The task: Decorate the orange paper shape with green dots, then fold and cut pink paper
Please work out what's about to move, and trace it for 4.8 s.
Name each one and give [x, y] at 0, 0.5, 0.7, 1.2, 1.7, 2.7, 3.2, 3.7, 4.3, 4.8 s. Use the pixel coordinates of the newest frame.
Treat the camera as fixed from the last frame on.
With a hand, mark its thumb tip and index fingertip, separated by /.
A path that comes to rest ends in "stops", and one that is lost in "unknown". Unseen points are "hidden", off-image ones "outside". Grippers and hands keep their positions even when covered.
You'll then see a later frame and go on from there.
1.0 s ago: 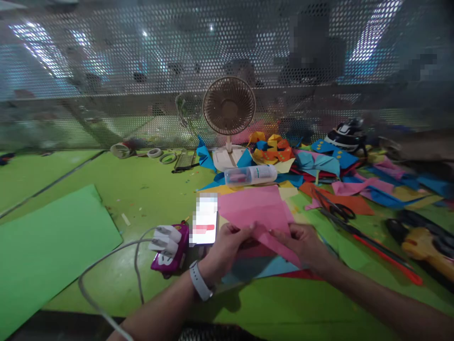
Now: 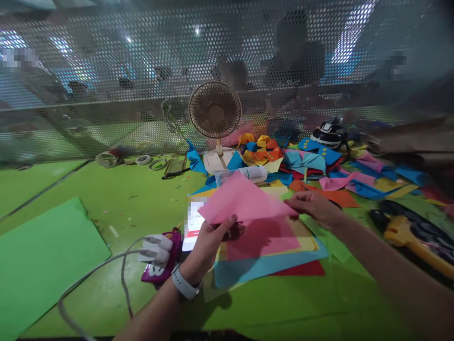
pink paper sheet: [241, 201] [233, 198] [232, 199] [233, 199] [237, 200] [259, 215] [255, 207] [257, 229] [259, 235] [259, 237]
left hand: [236, 217]/[239, 221] [235, 219]/[236, 216] [234, 219]/[235, 215] [234, 219]/[238, 217] [237, 219]/[238, 216] [239, 219]/[243, 225] [232, 220]/[232, 213] [243, 245]/[255, 239] [245, 259]/[253, 255] [279, 226]/[270, 210]
right hand: [286, 202]/[290, 207] [239, 219]/[234, 218] [239, 213]/[236, 216] [281, 190]/[281, 189] [255, 207]/[251, 212] [277, 225]/[287, 233] [281, 221]/[278, 223] [286, 232]/[268, 226] [275, 214]/[264, 201] [270, 213]/[260, 203]

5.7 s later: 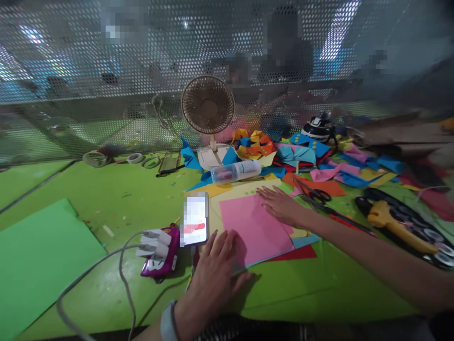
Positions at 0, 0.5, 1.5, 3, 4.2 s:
pink paper sheet: [254, 228] [254, 228] [254, 228] [251, 221] [251, 215]
left hand: [253, 275]/[242, 240] [248, 280]/[239, 243] [243, 271]/[234, 234] [248, 249]/[251, 245] [235, 223]/[232, 232]
right hand: [264, 206]/[256, 196] [246, 219]/[253, 183] [274, 236]/[260, 207] [272, 254]/[257, 232] [267, 227]/[275, 228]

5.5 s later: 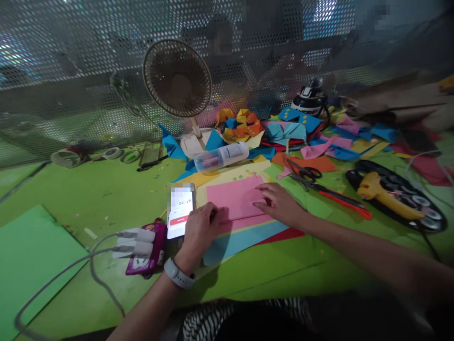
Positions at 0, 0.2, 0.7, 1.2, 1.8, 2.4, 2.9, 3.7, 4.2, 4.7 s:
left hand: [224, 209]/[218, 216] [222, 210]/[220, 204] [251, 249]/[251, 213] unknown
right hand: [255, 205]/[266, 207] [256, 205]/[265, 207] [258, 202]/[265, 205] [258, 202]/[266, 204] [259, 202]/[266, 203] [253, 250]/[242, 211] [269, 249]/[256, 210] [232, 227]/[249, 228] [264, 220]/[282, 218] [251, 221]/[265, 217]

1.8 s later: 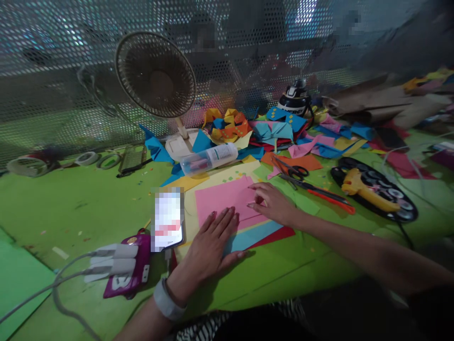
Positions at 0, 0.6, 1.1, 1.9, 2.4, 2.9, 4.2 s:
pink paper sheet: [226, 203] [225, 204] [226, 207] [226, 209] [227, 210] [226, 207] [228, 213]
right hand: [250, 204]/[257, 206] [246, 256]/[233, 215] [262, 253]/[247, 213] [224, 233]/[241, 232] [256, 224]/[273, 220] [243, 226]/[257, 220] [243, 231]/[257, 222]

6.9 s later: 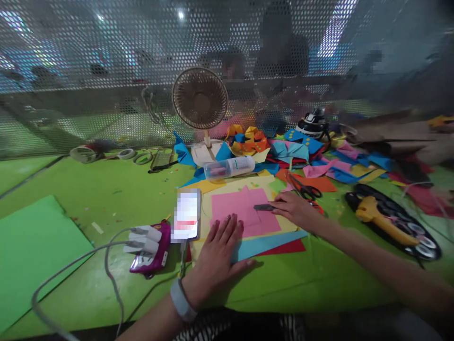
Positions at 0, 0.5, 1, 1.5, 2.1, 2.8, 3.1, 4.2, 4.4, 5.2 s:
red and black utility knife: [291, 210] [296, 220] [297, 222] [296, 223] [293, 219] [293, 223] [288, 226] [287, 227] [286, 227] [283, 228]
right hand: [274, 210]/[268, 206] [273, 222]/[267, 219] [275, 223]/[269, 220] [275, 225]/[266, 219] [269, 222]/[264, 220] [269, 226]/[264, 223] [270, 230]/[264, 225] [281, 233]/[282, 226] [278, 231]/[271, 220] [282, 231]/[270, 222]

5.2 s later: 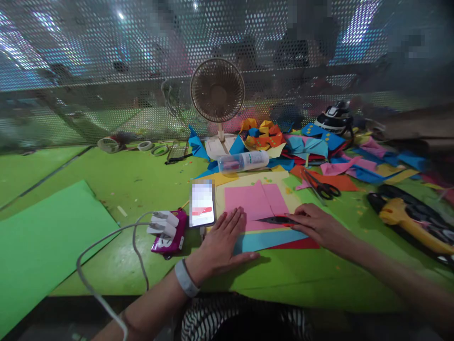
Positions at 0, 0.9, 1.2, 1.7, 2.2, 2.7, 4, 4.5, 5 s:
pink paper sheet: [248, 203] [249, 204] [250, 204] [250, 203] [250, 204] [252, 203] [250, 204] [265, 225] [259, 208]
red and black utility knife: [297, 223] [288, 223] [287, 223] [283, 224] [277, 225] [276, 227] [352, 212] [357, 220] [357, 220]
left hand: [255, 259]/[251, 213] [261, 265]/[254, 216] [251, 265]/[244, 216] [253, 268]/[245, 216] [248, 246]/[247, 218] [236, 214]/[239, 215] [243, 221]/[244, 212] [275, 235]/[276, 228] [269, 233]/[259, 205]
right hand: [295, 225]/[283, 216] [287, 228]/[275, 218] [287, 229]/[276, 219] [285, 230]/[273, 220] [282, 231]/[269, 223] [279, 231]/[267, 223] [354, 218]/[342, 210] [299, 216]/[293, 195] unknown

